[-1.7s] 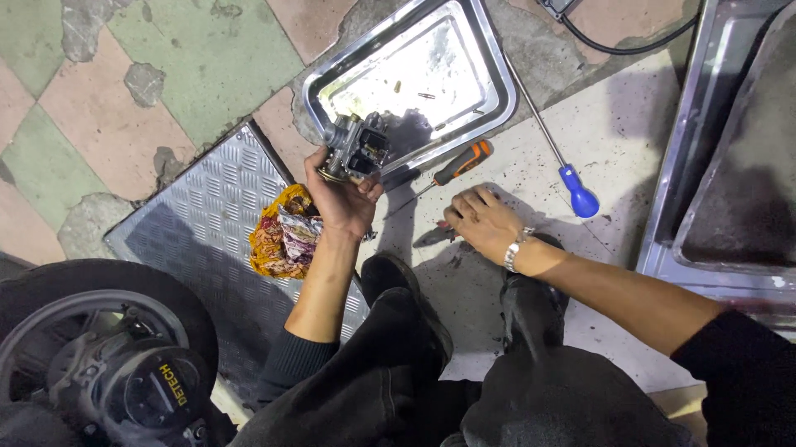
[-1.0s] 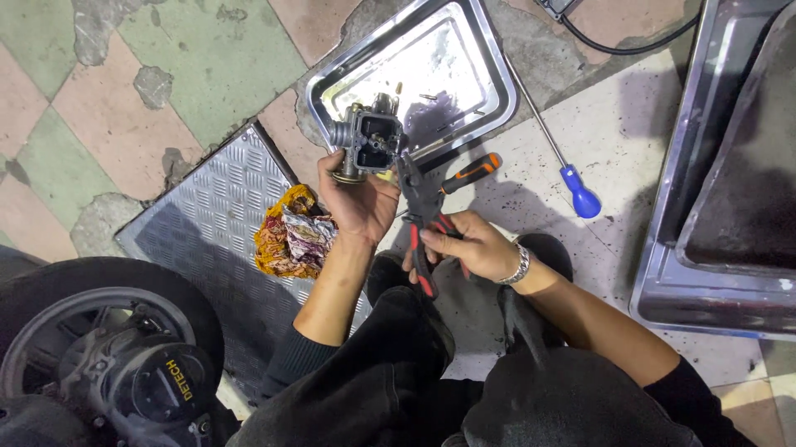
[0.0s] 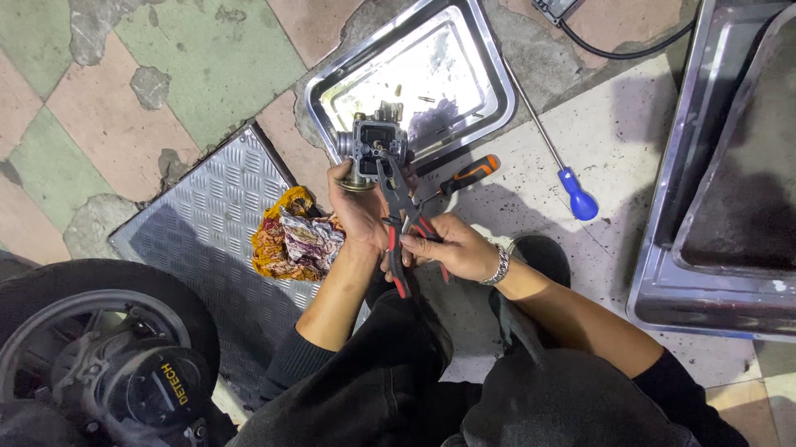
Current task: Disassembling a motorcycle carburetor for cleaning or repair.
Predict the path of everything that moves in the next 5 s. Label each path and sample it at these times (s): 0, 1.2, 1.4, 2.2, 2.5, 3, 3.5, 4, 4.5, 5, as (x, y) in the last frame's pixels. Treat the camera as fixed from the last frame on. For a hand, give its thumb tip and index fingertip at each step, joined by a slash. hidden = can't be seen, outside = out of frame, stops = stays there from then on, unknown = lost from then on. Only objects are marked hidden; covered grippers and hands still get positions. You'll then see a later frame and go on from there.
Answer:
metal carburetor body: (373, 149) (393, 161) (393, 165) (368, 149) (375, 144) (375, 151) (369, 149) (370, 146) (373, 144) (379, 142)
red and black pliers: (404, 214) (411, 215) (412, 219) (434, 248) (442, 248) stops
left hand: (346, 163)/(353, 156) (381, 170)/(393, 166) (375, 169)/(379, 169) (345, 151)/(344, 131) (346, 158)/(350, 137) (356, 159)/(346, 133) stops
right hand: (403, 236)/(407, 255) (402, 270)/(399, 267) (404, 274)/(411, 276) (433, 249)/(444, 242) (409, 159)/(407, 176) (405, 162)/(409, 163) (403, 161)/(407, 162) (404, 158)/(407, 161) stops

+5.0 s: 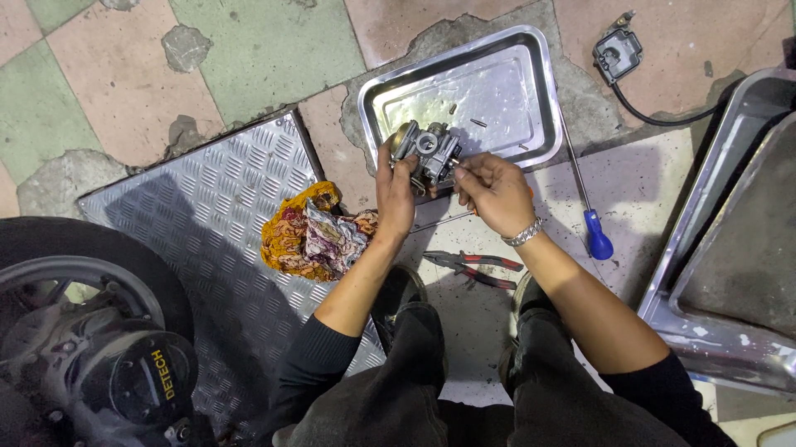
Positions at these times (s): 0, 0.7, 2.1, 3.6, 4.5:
small brass jet tube: (455, 163) (461, 162) (442, 83) stops
left hand: (405, 160)/(394, 137) (396, 153)/(385, 136) (394, 155)/(428, 166) (401, 158)/(435, 168) (401, 158)/(429, 159)
right hand: (460, 166)/(458, 175) (469, 166)/(474, 167) (463, 182)/(471, 165) (453, 185)/(466, 168) (457, 185)/(468, 164)

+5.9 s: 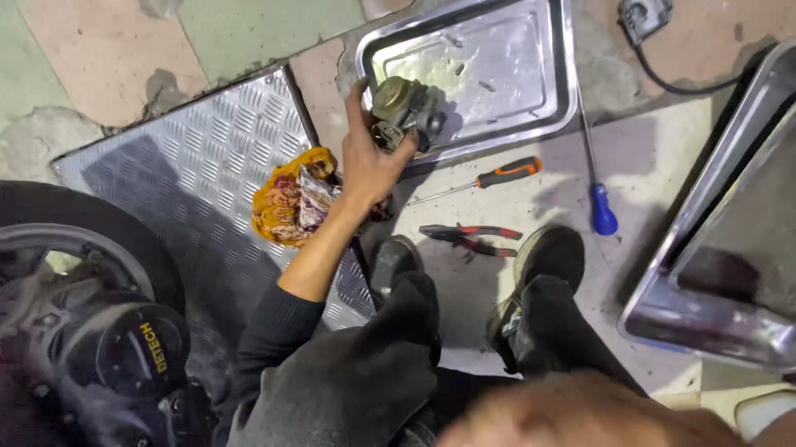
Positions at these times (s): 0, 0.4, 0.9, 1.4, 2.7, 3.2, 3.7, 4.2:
metal carburetor body: (405, 114) (446, 109) (456, 105) (440, 119) (439, 107) (421, 100) (405, 93) (410, 95)
long blue-handled screwdriver: (593, 176) (593, 176) (593, 176) (593, 176) (576, 298) (479, 258) (484, 261) (483, 268)
round brass-colored carburetor cap: (392, 97) (446, 103) (483, 99) (442, 115) (439, 133) (428, 125) (416, 118) (425, 122)
left hand: (418, 137)/(365, 76) (457, 155)/(421, 64) (403, 125)/(417, 76) (399, 122)/(429, 103) (420, 110)/(429, 86) (414, 96)/(414, 79) (416, 97)/(406, 69) (428, 111)/(407, 64)
right hand: outside/(358, 411) (470, 118)/(507, 63) (486, 106)/(464, 92) (452, 170)/(481, 126) (550, 337)/(563, 327) (476, 309)/(483, 296) (486, 316)/(474, 299) (505, 318)/(467, 328)

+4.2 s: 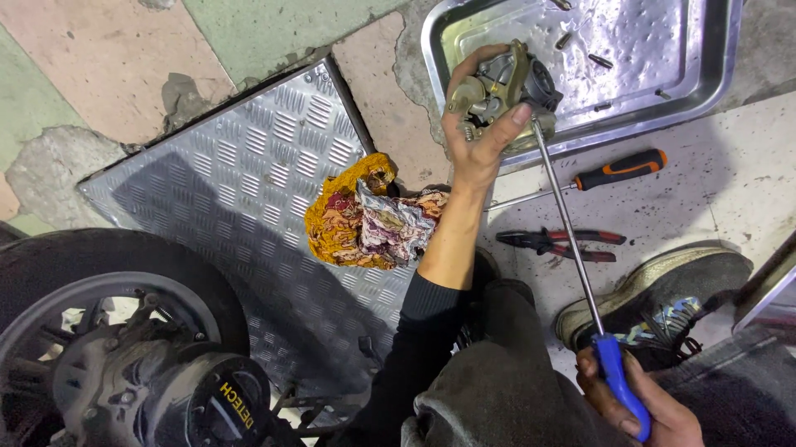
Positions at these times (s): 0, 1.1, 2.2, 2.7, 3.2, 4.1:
metal carburetor body: (504, 94) (502, 98) (478, 101) (476, 96) (504, 101) (503, 96)
long blue-handled screwdriver: (586, 286) (580, 305) (619, 257) (630, 272) (640, 284) (667, 225)
left hand: (530, 116)/(498, 51) (529, 121)/(497, 59) (523, 109)/(474, 57) (520, 101)/(471, 55) (550, 119)/(496, 60) (552, 109)/(498, 56)
right hand: (630, 357)/(579, 366) (615, 371)/(587, 394) (670, 308)/(677, 299) (661, 307)/(624, 311) (633, 272)/(627, 290) (640, 264)/(650, 239)

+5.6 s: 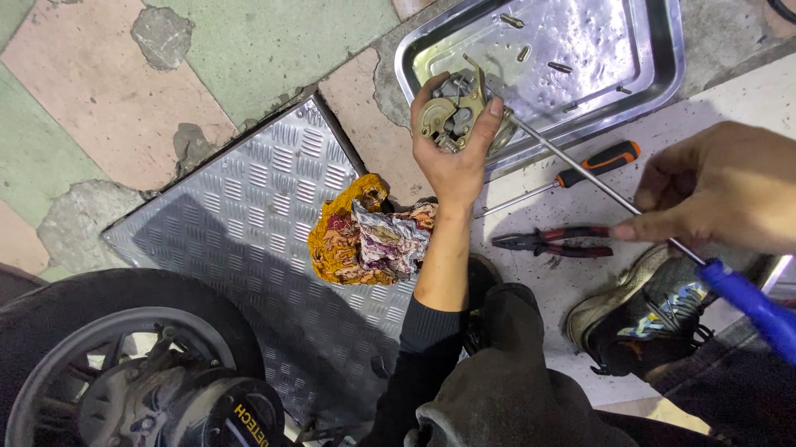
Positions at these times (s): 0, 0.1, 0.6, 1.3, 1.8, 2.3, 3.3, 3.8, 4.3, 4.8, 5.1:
metal carburetor body: (458, 109) (458, 110) (461, 110) (466, 110) (455, 112) (459, 119) (455, 108) (456, 106) (449, 104) (443, 88) (446, 90)
long blue-handled screwdriver: (659, 232) (660, 212) (649, 199) (604, 102) (578, 73) (623, 230) (565, 292) (560, 292) (564, 296) stops
round brass-colored carburetor cap: (502, 130) (502, 131) (506, 131) (510, 130) (496, 126) (460, 135) (458, 124) stops
left hand: (499, 110)/(447, 76) (497, 110)/(448, 79) (501, 111)/(450, 78) (502, 110)/(454, 78) (486, 105)/(440, 82) (431, 108)/(430, 76) (424, 96)/(419, 55) (427, 98)/(430, 69) (420, 104)/(415, 64) (401, 106)/(401, 59) (403, 114)/(407, 68)
right hand: (629, 248)/(657, 230) (621, 247)/(661, 223) (618, 219)/(670, 216) (546, 123)/(571, 121) (535, 119)/(548, 113) (595, 187)/(584, 232) (588, 353)/(589, 319) (578, 351)/(588, 316) (594, 357)/(600, 338) (611, 334)/(548, 335) (598, 338)/(549, 313)

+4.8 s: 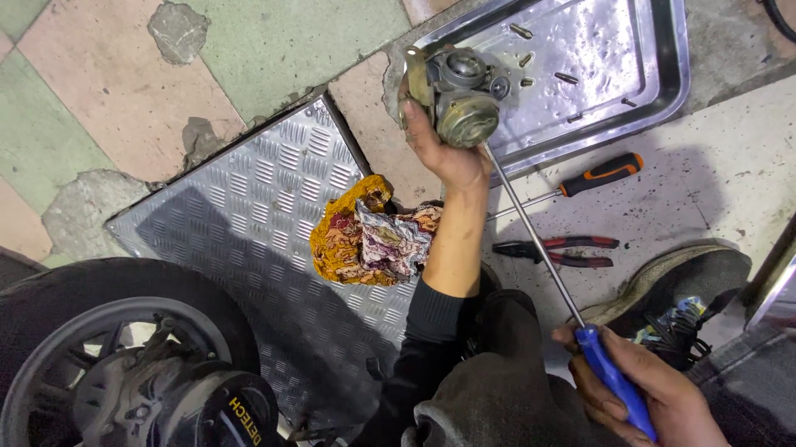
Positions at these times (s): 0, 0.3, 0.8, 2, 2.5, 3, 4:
metal carburetor body: (455, 89) (458, 92) (454, 103) (489, 101) stops
long blue-handled screwdriver: (567, 298) (563, 303) (574, 292) (579, 309) (589, 306) (601, 304) (611, 292)
round brass-colored carburetor cap: (469, 122) (469, 126) (474, 132) (513, 131) (515, 135) (530, 131) (534, 129)
left hand: (414, 105)/(415, 59) (415, 113)/(421, 69) (428, 120)/(443, 80) (475, 105)/(468, 67) (476, 104)/(475, 69) (467, 108)/(465, 76) (459, 101)/(466, 85)
right hand: (612, 337)/(550, 337) (599, 341)/(551, 315) (588, 340)/(600, 308) (553, 297)/(575, 303) (559, 283)/(569, 286) (563, 255)/(566, 276) (570, 242)/(565, 259)

